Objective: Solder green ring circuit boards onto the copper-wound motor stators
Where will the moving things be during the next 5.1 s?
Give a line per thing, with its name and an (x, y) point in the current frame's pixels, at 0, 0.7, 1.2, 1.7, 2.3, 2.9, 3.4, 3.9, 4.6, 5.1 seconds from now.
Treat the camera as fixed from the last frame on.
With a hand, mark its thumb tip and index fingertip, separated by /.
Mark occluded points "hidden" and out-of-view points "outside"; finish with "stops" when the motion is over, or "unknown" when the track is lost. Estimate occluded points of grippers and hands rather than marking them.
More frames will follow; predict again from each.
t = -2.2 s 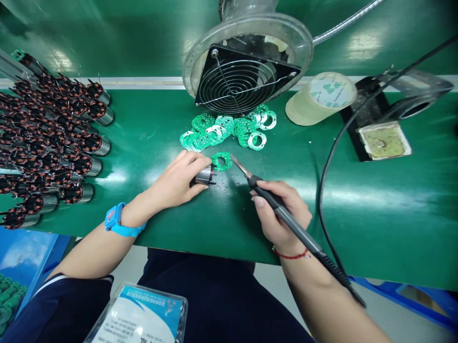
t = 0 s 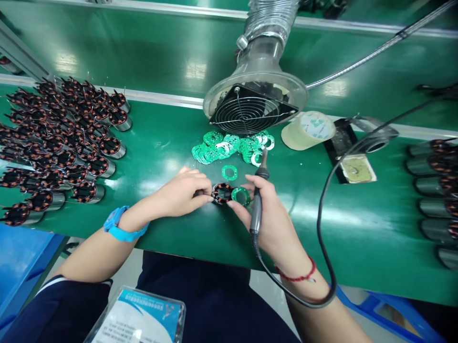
soldering iron: (258, 200) (236, 190) (249, 196) (252, 203) (236, 187) (237, 209) (283, 218) (263, 207) (239, 200) (238, 213)
copper-wound motor stator: (222, 194) (219, 184) (223, 189) (222, 188) (218, 187) (213, 187) (214, 189) (216, 188) (217, 188) (213, 190)
green ring circuit board: (240, 196) (224, 183) (225, 188) (223, 186) (219, 185) (215, 184) (216, 186) (217, 185) (219, 186) (215, 187)
left hand: (212, 196)/(206, 201) (211, 191)/(220, 177) (225, 195)/(236, 184) (227, 193)/(236, 173) (208, 187)/(208, 189) (208, 180)/(205, 183) (203, 179)/(203, 183) (203, 180)/(203, 183) (210, 183)/(209, 186) (206, 183)/(206, 186)
right hand: (230, 201)/(241, 177) (218, 188)/(222, 171) (233, 194)/(237, 173) (233, 196)/(239, 181) (215, 192)/(220, 173) (223, 194)/(217, 182) (248, 205)/(242, 196) (241, 196)/(246, 174) (218, 196)/(225, 170) (221, 198)/(215, 179)

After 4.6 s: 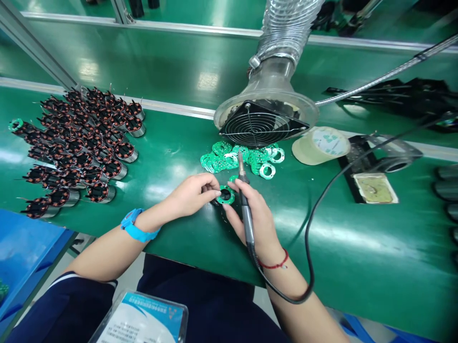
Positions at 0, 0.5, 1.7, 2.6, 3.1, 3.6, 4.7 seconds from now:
soldering iron: (246, 212) (244, 225) (241, 212) (236, 220) (265, 227) hidden (254, 207)
left hand: (218, 192)/(216, 195) (213, 192)/(213, 194) (209, 189)/(210, 192) (217, 191)/(215, 194) (213, 188)/(213, 193) (211, 187)/(211, 191) (220, 202)/(224, 185)
right hand: (225, 205)/(233, 180) (228, 208)/(222, 189) (226, 206)/(223, 185) (224, 211)/(219, 191) (242, 208)/(243, 189) unknown

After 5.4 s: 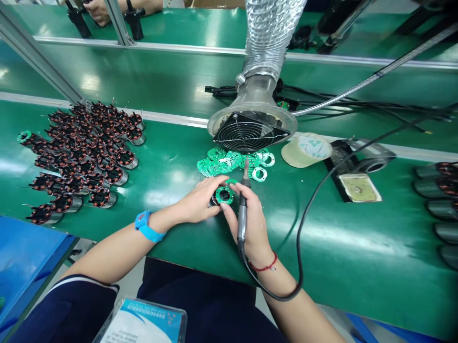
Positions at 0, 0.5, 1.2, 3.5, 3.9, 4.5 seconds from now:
soldering iron: (243, 210) (242, 207) (303, 200) hidden (307, 221) (238, 203)
copper-wound motor stator: (221, 196) (225, 197) (194, 157) (121, 105) stops
green ring circuit board: (224, 194) (230, 196) (193, 152) (118, 98) stops
copper-wound motor stator: hidden hidden hidden (117, 189) (112, 199) (204, 205)
left hand: (221, 206)/(230, 184) (219, 204)/(222, 187) (196, 167)/(193, 147) unknown
right hand: (222, 203)/(233, 185) (223, 201)/(231, 187) (301, 178)/(301, 171) unknown

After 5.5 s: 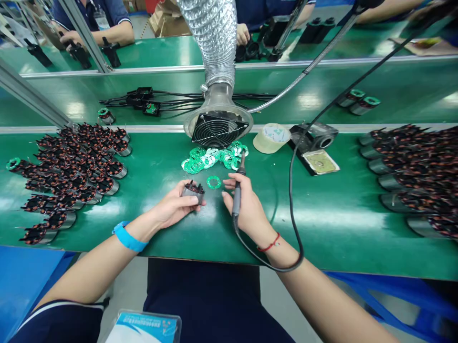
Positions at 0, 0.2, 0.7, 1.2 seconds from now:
soldering iron: (238, 193) (223, 187) (226, 194) (266, 214)
copper-wound motor stator: (193, 193) (191, 189) (184, 188) (195, 195)
left hand: (200, 201)/(196, 185) (201, 198)/(196, 189) (189, 192)/(192, 179) (200, 202)/(204, 187)
right hand: (224, 193)/(226, 176) (214, 189)/(216, 171) (218, 193)/(212, 178) (243, 204)/(237, 200)

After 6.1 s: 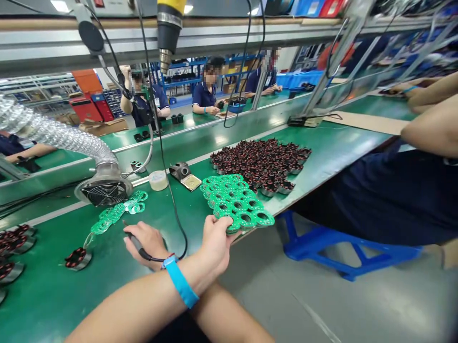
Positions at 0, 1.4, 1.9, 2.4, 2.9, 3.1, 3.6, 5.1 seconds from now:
soldering iron: (139, 247) (136, 240) (135, 243) (133, 241) (148, 236) (161, 214) (152, 220) (129, 254)
copper-wound motor stator: (78, 258) (78, 258) (78, 258) (78, 258) (78, 258) (80, 266) (101, 254) (125, 254)
stack of green circuit board panels: (235, 201) (214, 194) (169, 208) stops
left hand: (231, 220)/(221, 221) (234, 204)/(226, 213) (194, 194)/(194, 188) (188, 189)/(190, 186) outside (61, 274)/(78, 261) (77, 266)/(86, 247) (103, 268)/(95, 280)
right hand: (125, 241)/(123, 231) (123, 238)/(120, 231) (122, 242)/(116, 233) (122, 243)/(118, 236) (134, 235)/(134, 224) (148, 212)/(151, 203) (138, 218)/(145, 205) (113, 261)/(123, 241)

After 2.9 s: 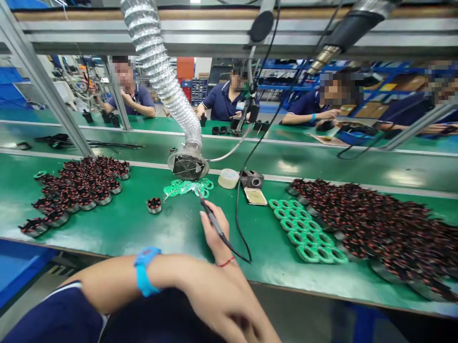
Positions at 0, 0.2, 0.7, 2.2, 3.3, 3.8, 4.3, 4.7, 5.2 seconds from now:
soldering iron: (214, 221) (231, 209) (220, 209) (191, 224) (191, 219) (196, 222) (199, 221) (189, 214) (184, 212)
copper-wound motor stator: (154, 205) (154, 209) (161, 208) (182, 221) (184, 222) (183, 221) (186, 223) (185, 220) (185, 219)
green ring circuit board: hidden hidden hidden (184, 217) (183, 213) (188, 213) (188, 213) (182, 206) (179, 204)
left hand: outside (156, 209)/(164, 207) (153, 208)/(159, 198) (170, 221)/(163, 226) (167, 219)/(165, 223) (174, 216)/(162, 221) (170, 221)/(169, 227) (172, 217)/(181, 207) (176, 221)/(180, 210)
right hand: (204, 213)/(204, 203) (220, 201)/(222, 193) (207, 199)/(214, 192) (177, 221)/(186, 210) (179, 222)/(184, 204) (185, 218)/(186, 205) (184, 216)/(190, 207) (180, 210)/(182, 197) (181, 211)/(176, 197)

